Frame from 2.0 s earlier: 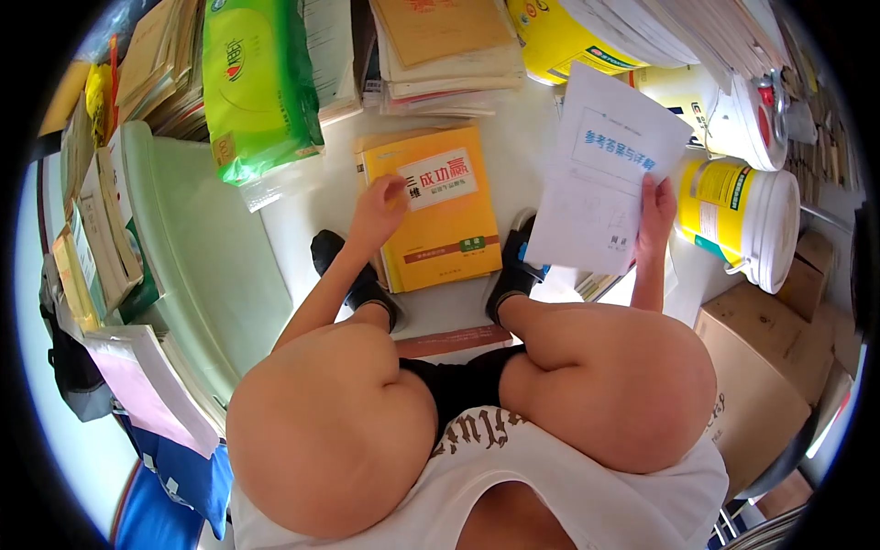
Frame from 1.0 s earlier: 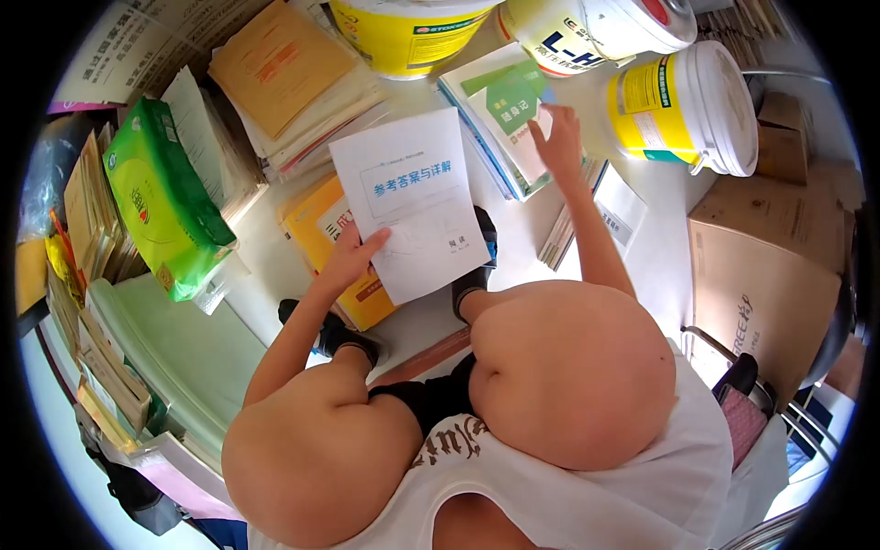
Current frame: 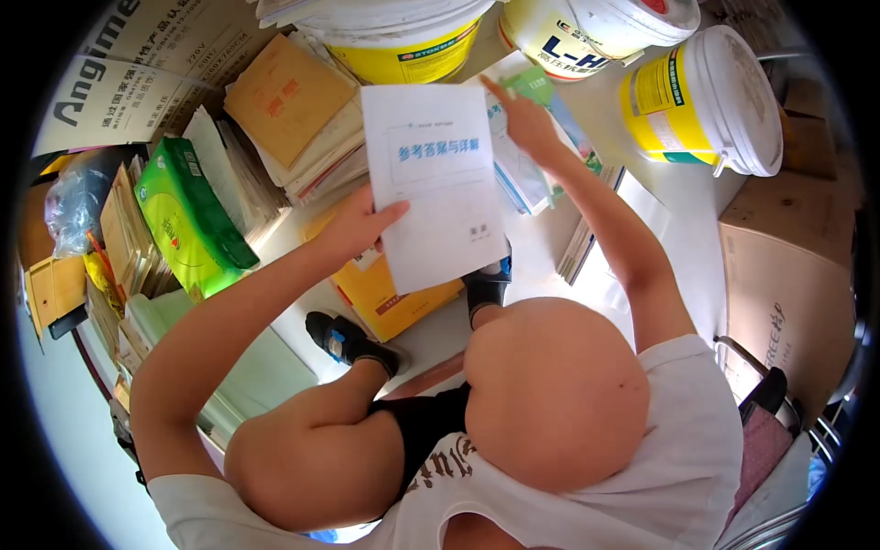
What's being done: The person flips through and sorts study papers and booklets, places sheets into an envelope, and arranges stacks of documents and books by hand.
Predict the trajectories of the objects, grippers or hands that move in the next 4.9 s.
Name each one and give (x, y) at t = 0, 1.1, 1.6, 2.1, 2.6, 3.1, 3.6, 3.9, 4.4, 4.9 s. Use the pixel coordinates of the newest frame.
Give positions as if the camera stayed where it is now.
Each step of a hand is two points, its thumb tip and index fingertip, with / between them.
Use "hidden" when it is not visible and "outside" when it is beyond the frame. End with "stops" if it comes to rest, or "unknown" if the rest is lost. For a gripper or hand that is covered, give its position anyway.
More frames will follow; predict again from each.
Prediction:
white answer booklet with blue title: (433, 186) (489, 157) hidden hidden hidden hidden hidden hidden hidden hidden
green and white booklets: (536, 117) (516, 114) (492, 120) (478, 134) stops
brown notebook with red cover print: (289, 99) (289, 99) (289, 99) (272, 104) (275, 106) (316, 199) (346, 250) (354, 274) (346, 276) (346, 276)
brown-covered notebook with handwritten pages: hidden hidden hidden hidden (238, 145) (238, 145) (238, 145) (238, 145) (248, 141) (259, 137)
left hand: (410, 205)/(410, 199) (503, 170)/(485, 173) (338, 198)/(338, 192) (329, 246)/(332, 238) (335, 257)/(341, 244) (313, 230)/(328, 216) (350, 270)/(347, 252) (351, 288)/(348, 272) (307, 283)/(307, 278) (319, 281)/(319, 275)
right hand: (512, 114)/(487, 80) (495, 115)/(465, 83) (451, 133)/(452, 111) (300, 141)/(274, 118) (320, 124)/(291, 117) (360, 252)/(337, 232) (358, 223)/(357, 203) (315, 163)/(302, 138) (316, 156)/(292, 141) (308, 131)/(289, 119)

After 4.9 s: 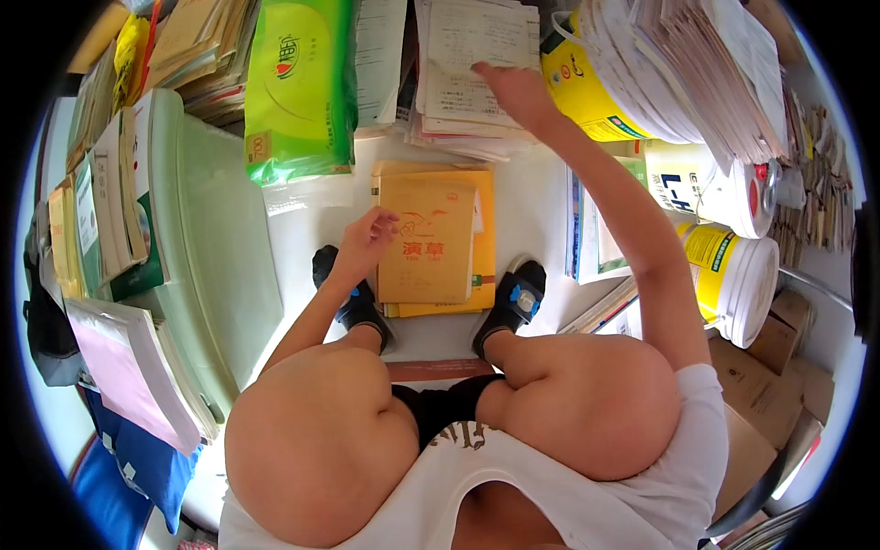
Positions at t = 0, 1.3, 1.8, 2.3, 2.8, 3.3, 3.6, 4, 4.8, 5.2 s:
brown-covered notebook with handwritten pages: (476, 62) (447, 259) (446, 258) (440, 257) (442, 246) (497, 231) (504, 221) (499, 183) (486, 279) (431, 263)
left hand: (392, 227)/(393, 220) (402, 237)/(399, 224) (405, 238)/(403, 229) (425, 186)/(417, 173) (424, 189)/(418, 172) (439, 246)/(436, 197) (442, 206)/(438, 192) (455, 194)/(467, 150) (437, 245)/(434, 177) (411, 250)/(410, 237)
right hand: (494, 94)/(484, 67) (463, 234)/(461, 201) (448, 192)/(447, 157) (458, 179)/(454, 162) (466, 179)/(465, 174) (546, 181)/(555, 177) (607, 219)/(627, 221) (515, 201)/(509, 164) (509, 260)/(490, 246) (460, 217)/(456, 207)

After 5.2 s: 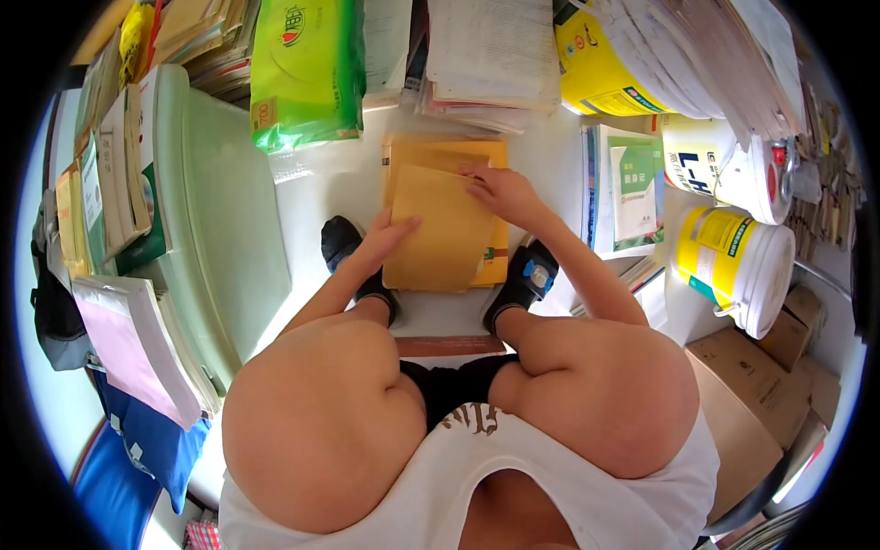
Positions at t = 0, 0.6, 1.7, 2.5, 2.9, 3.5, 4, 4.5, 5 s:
brown notebook with red cover print: (419, 158) (423, 151) (441, 199) (455, 187) (302, 201) (130, 120) hidden (59, 183) (57, 190)
brown-covered notebook with handwritten pages: (440, 230) (443, 223) (448, 184) (457, 175) (308, 174) (122, 116) hidden (60, 181) (58, 187)
bunch of small brown notebooks: (190, 19) (190, 19) (190, 19) (190, 19) (190, 19) (190, 19) outside (190, 1) (160, 9)
left hand: (421, 219)/(420, 207) (413, 219)/(392, 197) (401, 215)/(403, 192) (410, 212)/(411, 189) (225, 264)/(223, 231) (101, 220)/(106, 173) (42, 237)/(41, 220) (60, 232)/(65, 216) (64, 238)/(66, 222)
right hand: (472, 185)/(468, 176) (458, 176)/(459, 154) (519, 163)/(515, 146) (503, 188)/(505, 165) (436, 84)/(421, 58) outside (191, 11)/outside (202, 41)/(168, 19) outside

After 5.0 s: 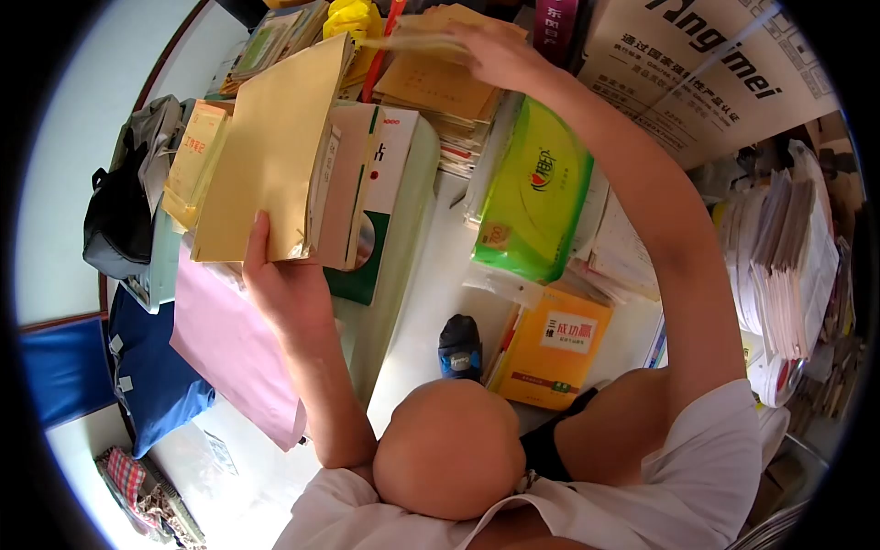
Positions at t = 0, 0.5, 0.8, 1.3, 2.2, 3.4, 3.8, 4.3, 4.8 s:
brown notebook with red cover print: (272, 157) (266, 164) (275, 160) (286, 163) (404, 35) hidden hidden hidden hidden
brown-covered notebook with handwritten pages: (268, 151) (262, 159) (271, 154) (282, 156) (402, 29) (457, 110) hidden hidden hidden
bunch of small brown notebooks: (424, 41) (451, 52) (450, 52) (450, 53) outside (451, 53) (459, 62) stops
stack of printed test papers: (619, 254) (619, 254) (619, 254) (619, 254) (619, 254) (619, 254) (619, 254) (640, 230) (644, 225)
left hand: (258, 218)/(256, 195) (252, 220)/(250, 199) (261, 219)/(257, 198) (264, 219)/(266, 197) (406, 50)/(383, 42) (477, 123)/(471, 116) (612, 275)/(627, 273) (596, 283)/(618, 262) (619, 248)/(622, 236)
right hand: (466, 58)/(445, 29) (447, 113)/(446, 80) (414, 106)/(411, 67) (422, 114)/(397, 80) outside (477, 82)/(484, 53) (660, 264)/(668, 250) (650, 258)/(654, 265) (644, 263)/(669, 258)

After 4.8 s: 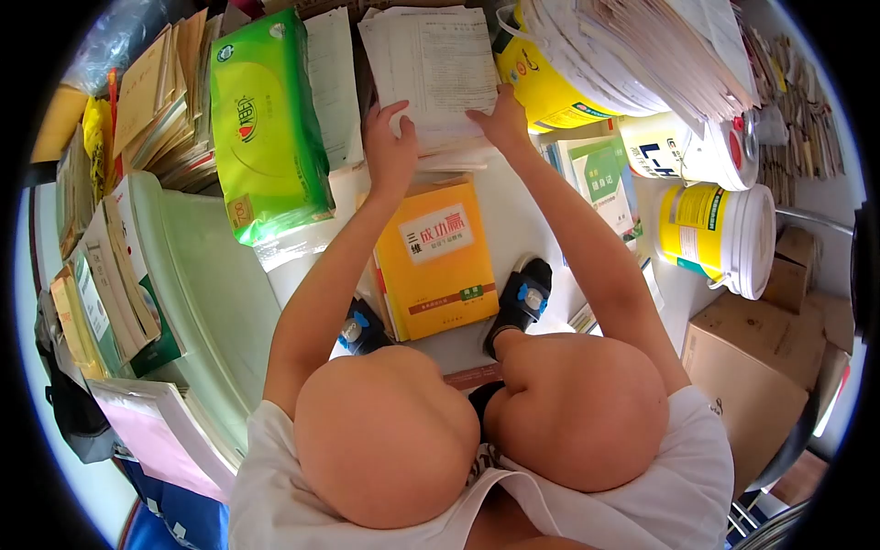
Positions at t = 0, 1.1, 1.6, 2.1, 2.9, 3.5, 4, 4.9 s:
stack of printed test papers: (435, 76) (439, 78) (442, 83) (458, 97) (455, 187) (459, 251) (431, 260) (424, 261)
left hand: (403, 118)/(400, 104) (427, 143)/(410, 115) (430, 142)/(418, 119) (446, 165)/(422, 132) (432, 228)/(417, 206) (417, 275)/(418, 255) (393, 293)/(388, 270) (363, 252)/(364, 225)
right hand: (465, 113)/(496, 91) (498, 121)/(515, 118) (501, 119)/(509, 119) (515, 154)/(518, 145) (493, 239)/(493, 216) (478, 264)/(477, 244) (463, 266)/(459, 240) (463, 218)/(450, 193)

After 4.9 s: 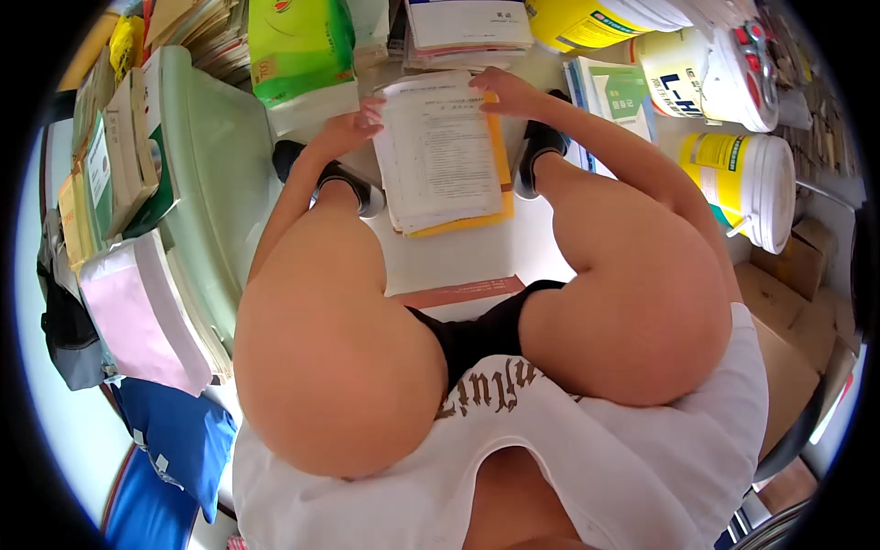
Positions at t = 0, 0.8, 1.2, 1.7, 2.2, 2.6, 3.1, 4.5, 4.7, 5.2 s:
stack of printed test papers: (440, 151) (442, 153) (436, 153) (430, 155) (428, 177) (433, 185) (439, 176) (442, 151) stops
printed exam sheet: hidden (448, 151) (454, 149) (461, 138) (476, 116) (488, 82) (483, 70) (475, 14) (473, 23) (473, 23)
left hand: (378, 132)/(382, 108) (402, 130)/(407, 97) (399, 129)/(406, 96) (398, 128)/(406, 94) (397, 128)/(404, 95) (416, 107)/(422, 79) (441, 96)/(452, 82) (396, 115)/(405, 91) (394, 119)/(405, 91) (394, 122)/(403, 94)
right hand: (483, 110)/(471, 85) (477, 102)/(471, 86) (484, 100)/(481, 94) (491, 91)/(492, 89) (516, 71)/(517, 67) (548, 44)/(544, 41) (559, 23)/(551, 14) (483, 64)/(475, 44) (475, 114)/(462, 89) (470, 121)/(465, 91)

